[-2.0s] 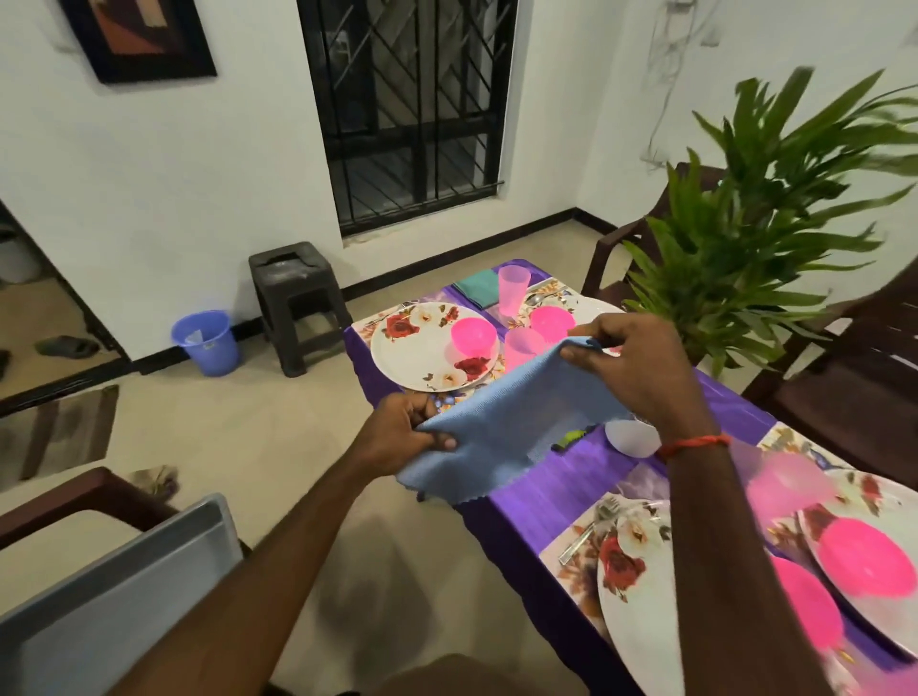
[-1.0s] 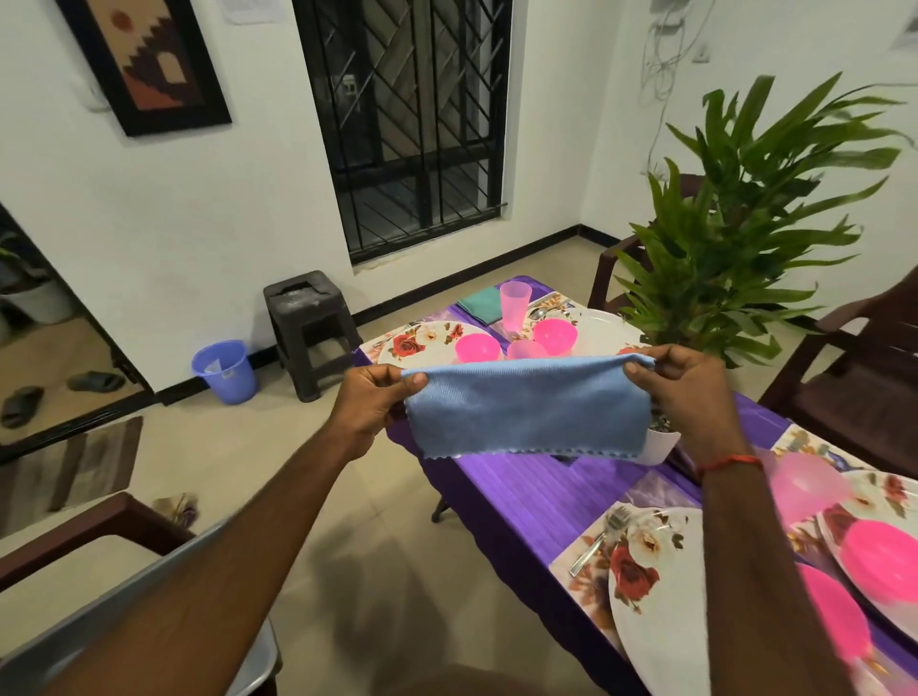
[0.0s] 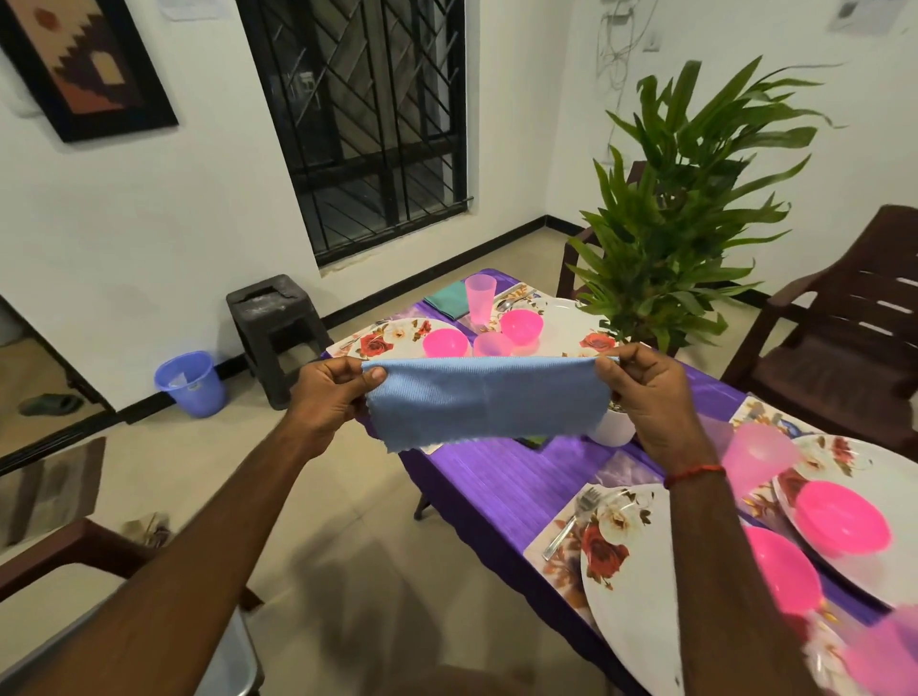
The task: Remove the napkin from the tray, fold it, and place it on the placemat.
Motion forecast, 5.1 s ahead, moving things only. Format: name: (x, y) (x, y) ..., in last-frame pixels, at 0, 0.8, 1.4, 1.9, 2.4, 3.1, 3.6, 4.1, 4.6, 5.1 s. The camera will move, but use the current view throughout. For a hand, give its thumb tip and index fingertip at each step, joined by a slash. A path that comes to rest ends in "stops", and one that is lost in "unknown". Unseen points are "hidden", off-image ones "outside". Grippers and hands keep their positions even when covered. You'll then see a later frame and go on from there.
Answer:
light blue cloth napkin: (488, 399) (514, 439) (518, 459) (558, 495) (621, 594) outside outside outside outside outside
left hand: (380, 374)/(381, 370) (438, 377)/(444, 378) (530, 438)/(526, 439) (541, 447)/(583, 485) (624, 490)/(616, 471) (789, 654)/(790, 669) outside outside outside outside
right hand: (599, 362)/(597, 360) (618, 413)/(620, 407) (540, 435)/(541, 423) (543, 500)/(585, 476) (686, 557)/(686, 539) outside outside outside outside outside

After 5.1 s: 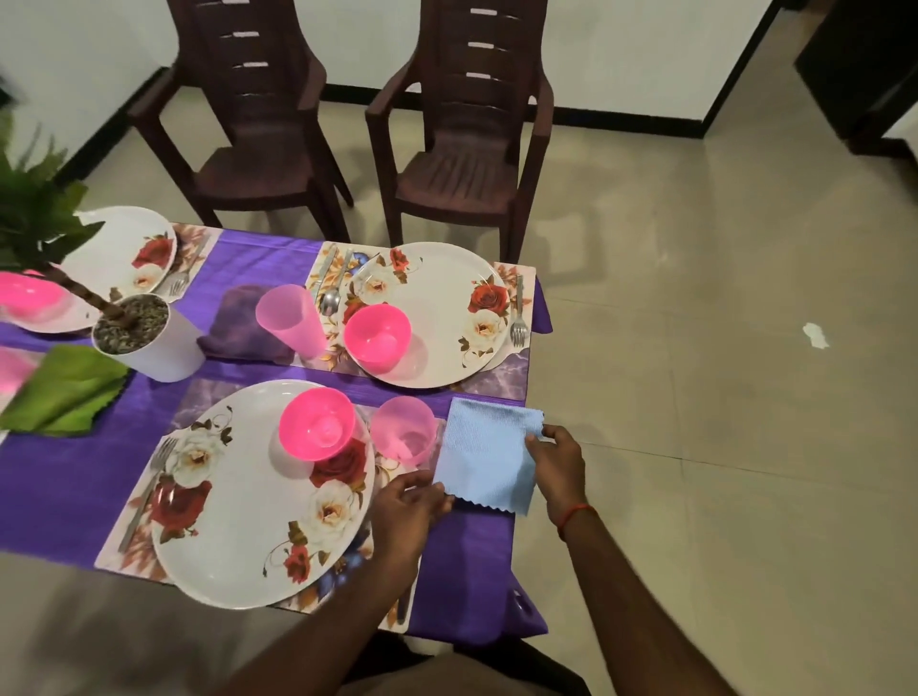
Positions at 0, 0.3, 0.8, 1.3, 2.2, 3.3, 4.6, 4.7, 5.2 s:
left hand: (441, 490)/(434, 482) (434, 495)/(428, 489) (408, 495)/(403, 492) (340, 492)/(338, 490) (174, 519)/(136, 540) (150, 503)/(134, 503) (146, 505)/(145, 489) stops
right hand: (530, 436)/(533, 431) (518, 433)/(520, 430) (489, 455)/(502, 404) (472, 465)/(491, 443) (317, 560)/(329, 546) (374, 529)/(379, 513) (389, 547)/(403, 521) (391, 545)/(401, 521) (400, 553)/(406, 519)

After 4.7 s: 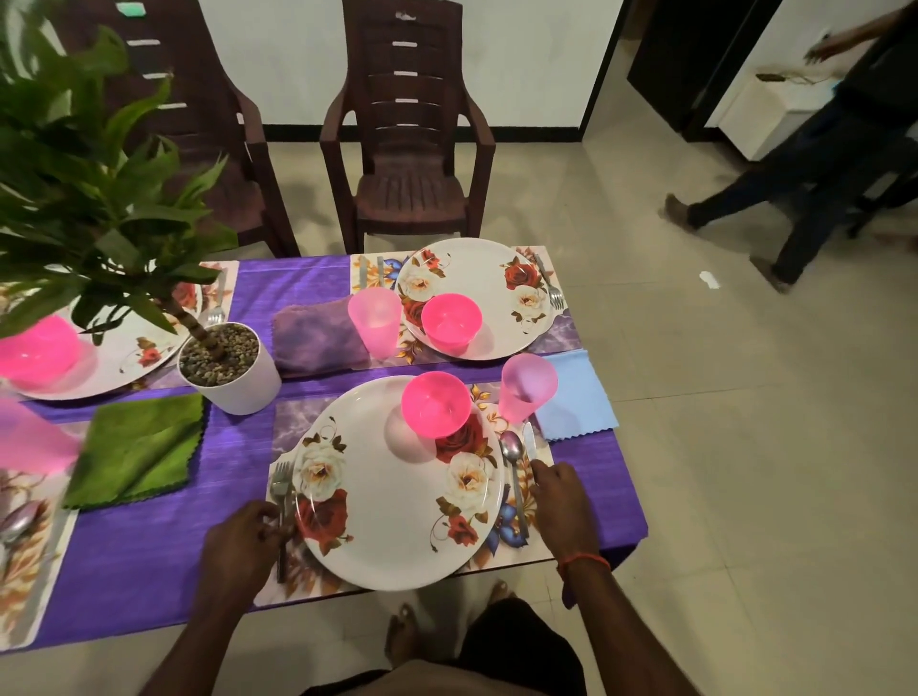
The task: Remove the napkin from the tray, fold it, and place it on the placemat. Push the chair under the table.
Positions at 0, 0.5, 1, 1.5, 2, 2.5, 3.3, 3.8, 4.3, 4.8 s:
left hand: (282, 532)/(273, 518) (281, 533)/(272, 520) (277, 539)/(256, 522) (330, 506)/(304, 476) (387, 494)/(355, 447) (430, 523)/(382, 484) (554, 658)/(469, 660) outside outside outside
right hand: (532, 489)/(530, 468) (542, 493)/(535, 464) (520, 532)/(515, 496) (501, 493)/(496, 457) (466, 461)/(455, 436) (451, 471)/(426, 454) (551, 601)/(518, 586) outside outside outside

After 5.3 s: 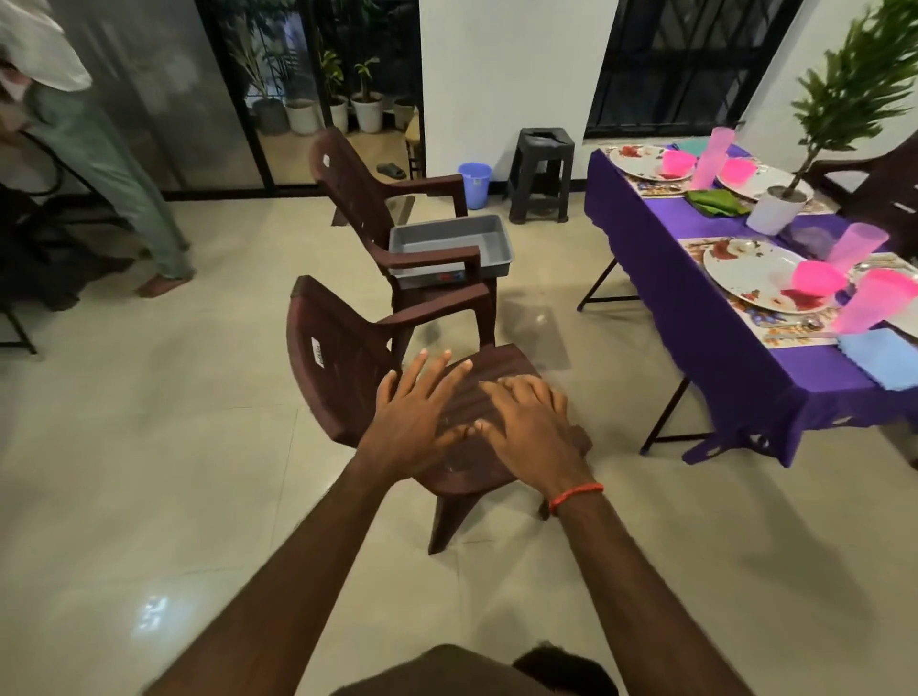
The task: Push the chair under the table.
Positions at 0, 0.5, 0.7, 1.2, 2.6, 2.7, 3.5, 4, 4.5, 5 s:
brown plastic armchair: (387, 395) (387, 395) (387, 395) (387, 395) (388, 346) (399, 340) (488, 319) (488, 308) (478, 304) (469, 301)
left hand: (480, 424)/(465, 360) (405, 376)/(403, 321) (383, 345)/(389, 301) (370, 322)/(386, 282) (316, 339)/(333, 343) (331, 331)/(342, 336) (419, 299)/(431, 303) (425, 286)/(434, 288) (409, 288)/(424, 290) (382, 273)/(416, 288)
right hand: (478, 417)/(483, 379) (405, 367)/(407, 345) (386, 344)/(392, 324) (364, 316)/(382, 298) (327, 402)/(324, 394) (346, 385)/(341, 385) (430, 353)/(437, 345) (427, 337)/(437, 329) (424, 332)/(432, 326) (414, 332)/(425, 326)

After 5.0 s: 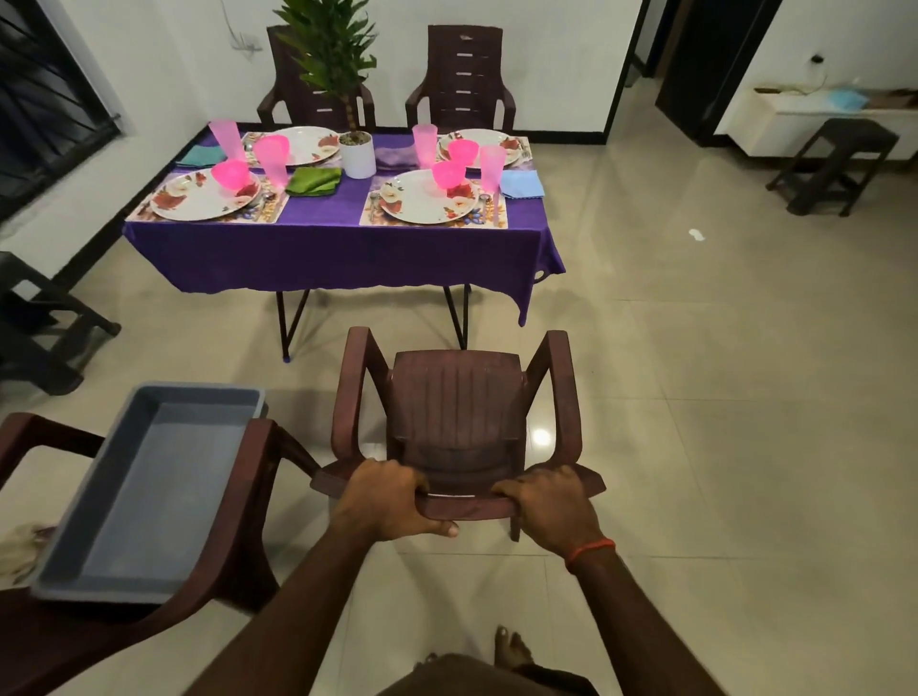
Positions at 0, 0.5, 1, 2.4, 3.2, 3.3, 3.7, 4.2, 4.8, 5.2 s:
brown plastic armchair: (458, 426) (454, 428) (457, 427) (362, 451) stops
left hand: (462, 528)/(429, 494) (462, 534)/(430, 495) (462, 537)/(428, 498) (722, 358)/(690, 326) (754, 257)/(732, 231) (747, 246)/(725, 222) (731, 195)/(705, 178) (696, 151)/(668, 143) (660, 117)/(641, 106) (637, 92)/(618, 83)
right hand: (511, 505)/(501, 490) (511, 509)/(502, 493) (494, 524)/(495, 490) (727, 377)/(734, 324) (757, 272)/(764, 238) (749, 262)/(754, 231) (738, 213)/(739, 185) (691, 177)/(690, 153) (661, 129)/(660, 110) (643, 105)/(639, 88)

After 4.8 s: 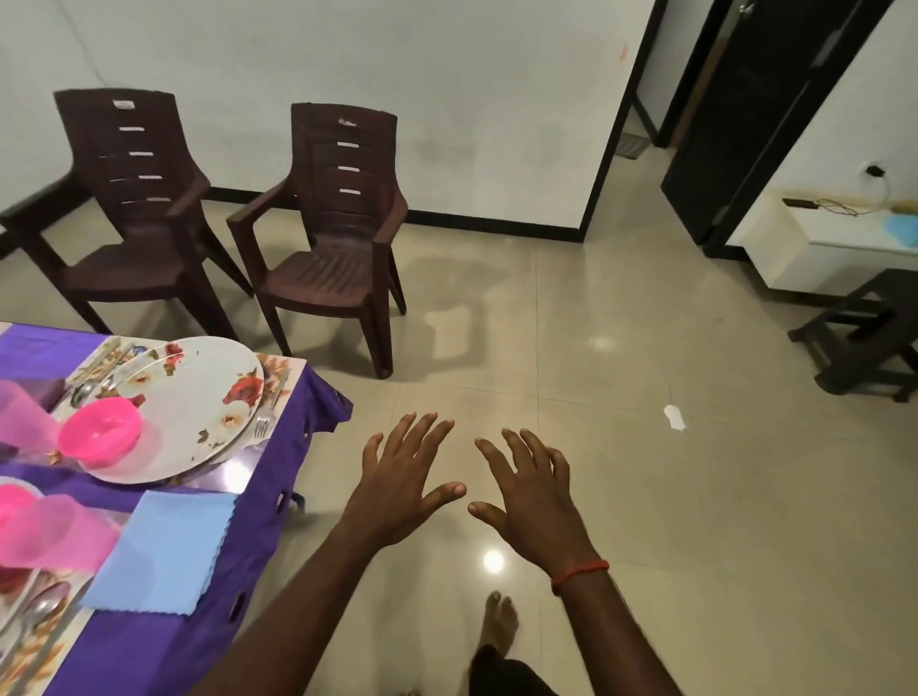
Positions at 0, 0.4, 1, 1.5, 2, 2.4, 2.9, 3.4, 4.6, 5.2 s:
left hand: (463, 482)/(446, 419) (470, 355)/(446, 316) (442, 272)/(411, 254) (397, 213)/(365, 202) (343, 198)/(308, 197) (307, 202)/(269, 195) (240, 237)/(195, 241) (208, 267)/(168, 298) (249, 371)/(266, 364) (260, 375)/(274, 363)
right hand: (470, 505)/(483, 441) (487, 373)/(489, 328) (450, 292)/(443, 259) (405, 229)/(394, 201) (347, 209)/(326, 188) (303, 198)/(275, 184) (230, 221)/(191, 215) (188, 272)/(144, 282) (153, 353)/(155, 352) (114, 356)/(113, 357)

